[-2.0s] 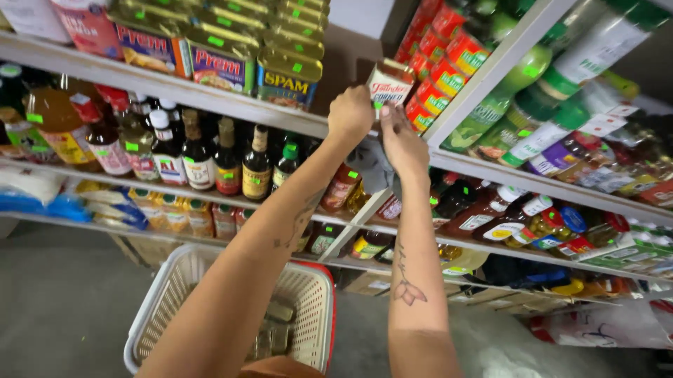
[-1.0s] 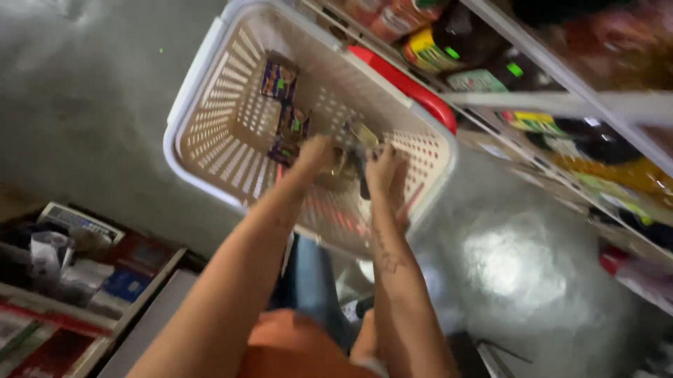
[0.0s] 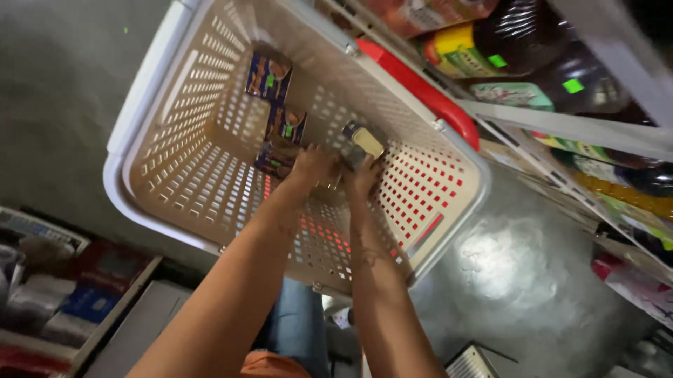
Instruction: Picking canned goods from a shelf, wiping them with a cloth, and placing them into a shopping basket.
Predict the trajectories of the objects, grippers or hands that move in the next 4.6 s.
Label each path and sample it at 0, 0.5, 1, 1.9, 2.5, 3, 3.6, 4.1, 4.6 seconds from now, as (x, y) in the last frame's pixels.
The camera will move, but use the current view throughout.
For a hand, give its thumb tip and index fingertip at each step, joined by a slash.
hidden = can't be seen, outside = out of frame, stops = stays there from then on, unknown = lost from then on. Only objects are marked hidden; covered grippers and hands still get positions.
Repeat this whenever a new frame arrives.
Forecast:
gray cloth: (351, 158) (383, 181) (602, 168) hidden hidden outside outside hidden outside
white Founders corned beef can: hidden (361, 183) (527, 171) outside hidden hidden hidden hidden hidden
left hand: (334, 166)/(330, 154) (351, 198)/(369, 136) (519, 238)/(535, 91) unknown
right hand: (339, 161)/(374, 149) (375, 198)/(391, 160) outside/(634, 134) unknown

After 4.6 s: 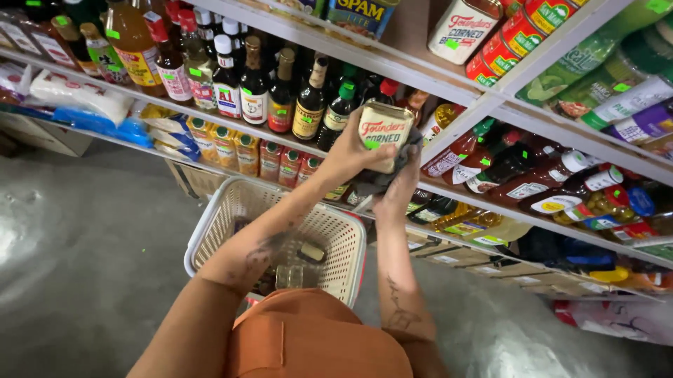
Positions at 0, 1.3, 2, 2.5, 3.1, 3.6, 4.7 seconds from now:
gray cloth: (385, 173) (417, 131) (380, 138) (438, 184) (459, 116) stops
white Founders corned beef can: (384, 136) (378, 142) (375, 146) (447, 109) (483, 40) (478, 47) (477, 47)
left hand: (385, 139)/(375, 113) (366, 118)/(374, 122) (387, 158)/(377, 129) (447, 138)/(437, 73) (476, 54)/(471, 9) (455, 71)/(451, 30) outside
right hand: (414, 149)/(405, 132) (425, 148)/(424, 132) (408, 142)/(419, 132) (433, 144)/(463, 108) (478, 61)/(506, 63) (475, 64)/(500, 69) (479, 64)/(521, 38)

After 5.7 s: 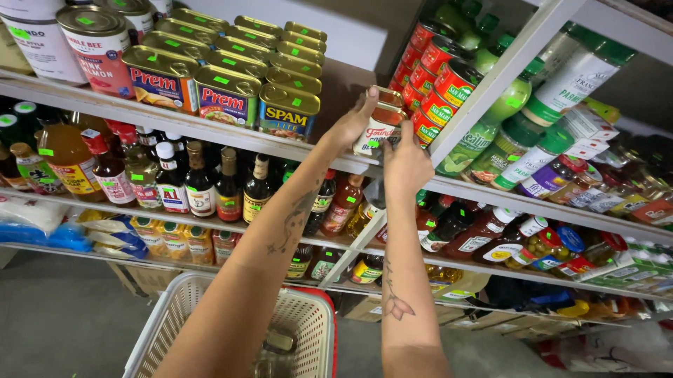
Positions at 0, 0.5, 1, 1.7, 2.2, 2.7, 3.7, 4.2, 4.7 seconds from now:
gray cloth: (376, 191) (375, 191) (346, 255) (277, 350) (285, 343) (285, 355) (295, 344) (272, 304) (269, 246)
white Founders corned beef can: (380, 131) (382, 126) hidden hidden hidden hidden hidden (383, 152) (383, 152)
blue Founders luncheon meat can: (278, 340) (278, 340) (278, 340) (278, 340) (278, 340) (278, 340) (265, 336) (236, 320) (235, 301)
left hand: (374, 90)/(363, 96) (376, 142)/(361, 91) unknown
right hand: (384, 143)/(405, 126) (390, 142)/(410, 125) (371, 219)/(389, 206) (283, 335)/(290, 329) (296, 323)/(303, 316) (279, 350)/(300, 323) (292, 341)/(285, 319) (278, 284)/(274, 280) (277, 266)/(280, 242)

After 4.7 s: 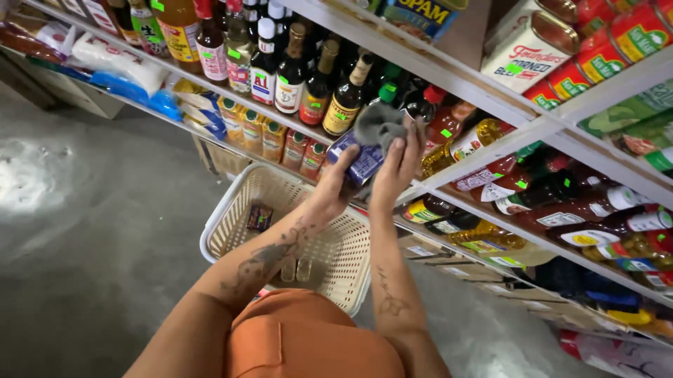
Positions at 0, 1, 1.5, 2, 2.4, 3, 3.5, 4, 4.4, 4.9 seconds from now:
gray cloth: (380, 126) (395, 181) (389, 147) (411, 154) (396, 167) (381, 170) (396, 185) (400, 171) (375, 190) (390, 208)
blue Founders luncheon meat can: (355, 158) (392, 153) (365, 163) (384, 168) (387, 173) (371, 176) (391, 169) (385, 177) (384, 173) (388, 178)
left hand: (350, 148)/(360, 147) (405, 193)/(395, 124) (357, 126)/(369, 139) (392, 186)/(388, 137) (387, 183)/(391, 141) (381, 166)/(375, 143) (372, 132)/(389, 141) (395, 157)/(379, 132) (376, 145)/(390, 138) (387, 204)/(378, 119)
right hand: (383, 147)/(391, 125) (422, 152)/(409, 136) (390, 140)/(398, 127) (423, 144)/(427, 144) (407, 161)/(413, 155) (366, 173)/(384, 149) (412, 160)/(420, 143) (382, 188)/(423, 162) (397, 185)/(410, 160) (416, 193)/(410, 180)

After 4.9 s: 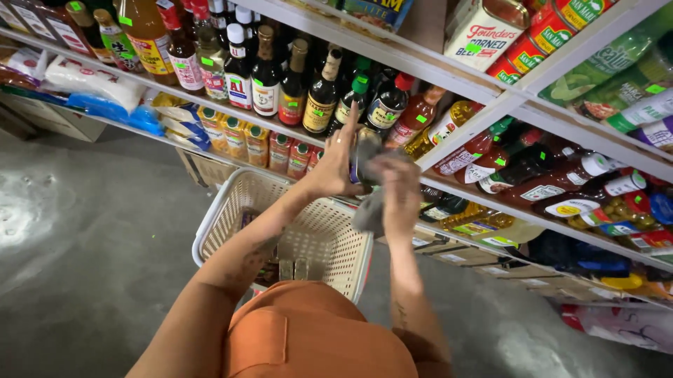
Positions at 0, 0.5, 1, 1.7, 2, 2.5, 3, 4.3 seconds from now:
gray cloth: (370, 189) (359, 185) (370, 148) (405, 166) (372, 165) (385, 147) (410, 151) (392, 125)
blue Founders luncheon meat can: (361, 158) (356, 164) (352, 163) (371, 144) (362, 126) (365, 134) (368, 141) (368, 147)
left hand: (368, 187)/(347, 103) (369, 188)/(347, 106) (362, 146)/(364, 118) (372, 130)/(380, 127) (362, 126)/(369, 120) (371, 163)/(364, 131) (373, 165)/(360, 126) (368, 161)/(362, 121)
right hand: (393, 171)/(387, 160) (368, 165)/(364, 149) (373, 154)/(374, 127) (418, 154)/(425, 152) (374, 185)/(385, 163) (368, 159)/(370, 161) (412, 146)/(411, 138) (383, 138)/(379, 126)

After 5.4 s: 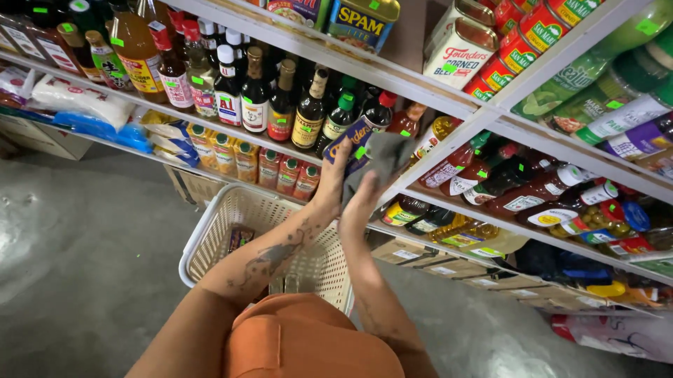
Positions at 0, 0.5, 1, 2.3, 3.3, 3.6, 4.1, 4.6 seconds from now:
gray cloth: (379, 163) (361, 147) (385, 156) (371, 154) (385, 176) (370, 173) (386, 160) (418, 142)
blue Founders luncheon meat can: (352, 147) (351, 158) (351, 168) (351, 175) (362, 161) (356, 166) (361, 149) (368, 151)
left hand: (344, 140)/(356, 141) (360, 176)/(350, 147) (362, 179)/(357, 151) (348, 145)/(364, 132) (365, 179)/(352, 140) (361, 173)/(357, 140) (370, 168)/(349, 135) (343, 133)/(369, 138)
right hand: (376, 172)/(403, 163) (369, 174)/(364, 152) (375, 178)/(365, 156) (367, 159)/(366, 140) (403, 156)/(403, 144) (366, 165)/(375, 146) (391, 150)/(393, 140) (383, 165)/(392, 141)

